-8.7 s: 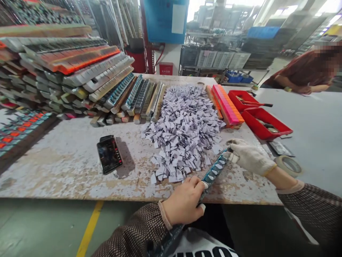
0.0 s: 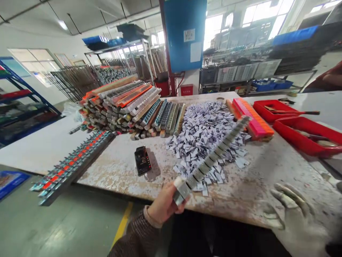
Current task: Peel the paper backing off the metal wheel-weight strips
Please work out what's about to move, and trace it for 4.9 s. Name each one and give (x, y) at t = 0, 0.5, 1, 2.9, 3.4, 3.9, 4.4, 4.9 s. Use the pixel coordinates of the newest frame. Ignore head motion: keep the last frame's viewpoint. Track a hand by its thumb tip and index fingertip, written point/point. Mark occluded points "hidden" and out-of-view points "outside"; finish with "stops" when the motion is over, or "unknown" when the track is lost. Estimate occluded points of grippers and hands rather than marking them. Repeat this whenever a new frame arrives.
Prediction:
gray slotted strip: (213, 160) (262, 194) (254, 186) (254, 189) (254, 189) (254, 189) (257, 187) (256, 185)
small gray paper-backed tile: hidden hidden hidden (232, 215) (243, 232) (230, 223) hidden hidden
left hand: (182, 179)/(184, 188) (209, 216)/(208, 225) (186, 185)/(185, 178) (232, 219)/(214, 224) (249, 248)/(230, 247) (227, 231)/(218, 224) (222, 222)/(217, 208) (222, 222)/(217, 209)
right hand: (266, 202)/(274, 190) (240, 212)/(232, 203) (231, 200)/(223, 192) (234, 199)/(229, 189) unknown

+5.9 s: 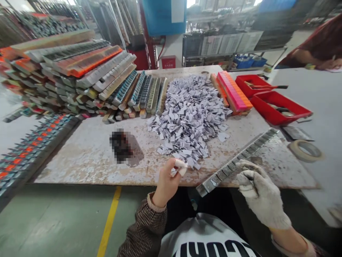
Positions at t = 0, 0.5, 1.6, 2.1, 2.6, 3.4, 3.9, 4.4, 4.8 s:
gray slotted strip: (239, 162) (244, 158) (244, 158) (242, 156) (238, 158) (243, 157) stops
small gray paper-backed tile: (175, 171) hidden (231, 210) hidden hidden hidden hidden hidden hidden
small gray paper-backed tile: hidden hidden hidden hidden hidden (190, 169) (220, 190) (236, 199) (232, 196)
left hand: (184, 169)/(185, 169) (229, 212)/(226, 197) (236, 215)/(217, 221) (208, 193)/(207, 184) (197, 173)/(199, 167) (189, 171)/(193, 172) (223, 194)/(206, 201) (241, 206)/(215, 209) (234, 202)/(220, 199)

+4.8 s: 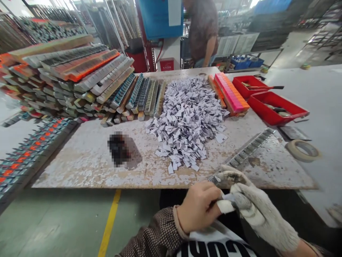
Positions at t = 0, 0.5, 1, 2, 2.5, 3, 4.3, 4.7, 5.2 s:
gray slotted strip: (239, 158) (233, 161) (233, 156) (229, 158) (229, 158) (229, 158) (224, 167) (224, 164) (224, 164)
small gray paper-backed tile: hidden hidden (186, 164) (208, 182) (220, 200) (219, 199) hidden hidden hidden
small gray paper-backed tile: hidden hidden hidden hidden hidden hidden (191, 169) (213, 192) (234, 214)
left hand: (230, 204)/(217, 202) (194, 162)/(193, 162) (186, 167)/(186, 168) (207, 185)/(207, 179) (223, 207)/(205, 214) (222, 204)/(207, 211) (191, 171)/(188, 169) (213, 194)/(203, 202) (235, 222)/(215, 224)
right hand: (235, 191)/(229, 192) (227, 171)/(227, 174) (226, 172)/(226, 175) (214, 178)/(208, 175) (223, 189)/(215, 172) (222, 189)/(212, 172) (218, 175)/(220, 172) unknown

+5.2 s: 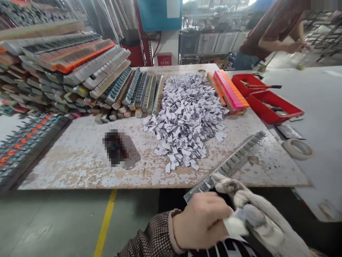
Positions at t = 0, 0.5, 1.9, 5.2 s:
gray slotted strip: (227, 166) (227, 166) (219, 170) (227, 167)
small gray paper-backed tile: (239, 215) (229, 204) hidden hidden
left hand: (243, 225)/(219, 226) (232, 212)/(218, 213) (198, 180)/(192, 169) (236, 211)/(216, 207)
right hand: (237, 189)/(227, 185) (231, 188)/(227, 188) (221, 171)/(225, 173) (233, 190)/(224, 182)

